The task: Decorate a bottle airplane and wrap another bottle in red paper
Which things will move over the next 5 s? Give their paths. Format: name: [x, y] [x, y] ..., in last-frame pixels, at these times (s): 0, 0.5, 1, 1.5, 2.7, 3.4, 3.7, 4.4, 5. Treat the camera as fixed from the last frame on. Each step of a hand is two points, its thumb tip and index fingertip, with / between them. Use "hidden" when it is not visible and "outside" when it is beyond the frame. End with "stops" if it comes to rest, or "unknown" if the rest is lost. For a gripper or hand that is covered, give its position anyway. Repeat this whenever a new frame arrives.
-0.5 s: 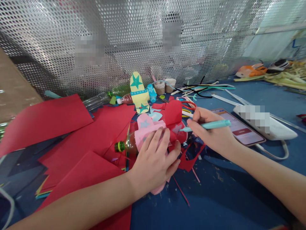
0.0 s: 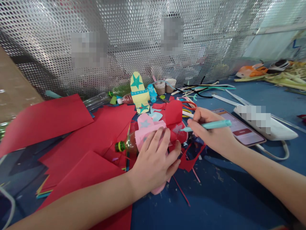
light blue marker pen: [206, 127] [207, 127] [206, 126] [206, 127] [207, 127] [215, 120] [207, 131] [203, 131] [203, 132]
left hand: [177, 158]/[179, 144] [177, 158]/[179, 144] [177, 157]/[179, 144] [177, 157]/[179, 144] [177, 158]/[178, 144] [175, 149]/[175, 136] [165, 135]/[171, 135] [160, 138]/[170, 133] [159, 138]/[170, 134]
right hand: [188, 120]/[199, 127] [188, 121]/[200, 129] [188, 121]/[200, 128] [189, 120]/[200, 127] [188, 121]/[200, 128] [201, 104]/[200, 123] [185, 124]/[193, 130] [184, 127]/[194, 130] [185, 129]/[194, 132]

